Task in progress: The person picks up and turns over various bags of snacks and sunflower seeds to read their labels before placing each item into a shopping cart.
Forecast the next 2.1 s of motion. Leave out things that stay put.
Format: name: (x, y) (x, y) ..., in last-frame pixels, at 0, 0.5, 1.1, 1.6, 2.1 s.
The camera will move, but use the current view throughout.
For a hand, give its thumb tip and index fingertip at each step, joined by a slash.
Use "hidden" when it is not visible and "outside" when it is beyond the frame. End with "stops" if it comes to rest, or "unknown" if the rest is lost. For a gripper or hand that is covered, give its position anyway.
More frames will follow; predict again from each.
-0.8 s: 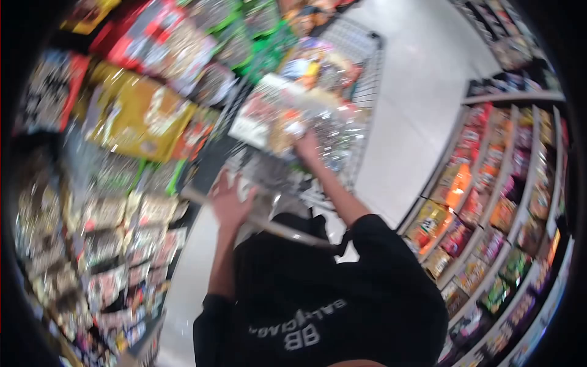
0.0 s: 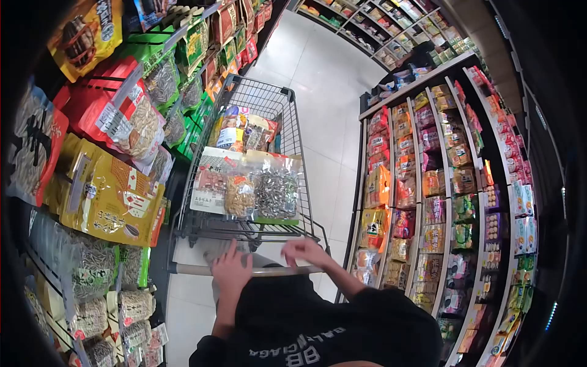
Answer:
metal wire shopping cart: (249, 170) (239, 177) (221, 215) (227, 210) (227, 210)
left hand: (247, 256)/(240, 257) (249, 264)/(243, 268) (238, 277)/(234, 277) (211, 332)/(215, 331) (212, 330)/(212, 319)
right hand: (286, 252)/(284, 256) (257, 283)/(254, 275) (272, 280)/(267, 276) (256, 274)/(251, 270) (239, 292)/(232, 287)

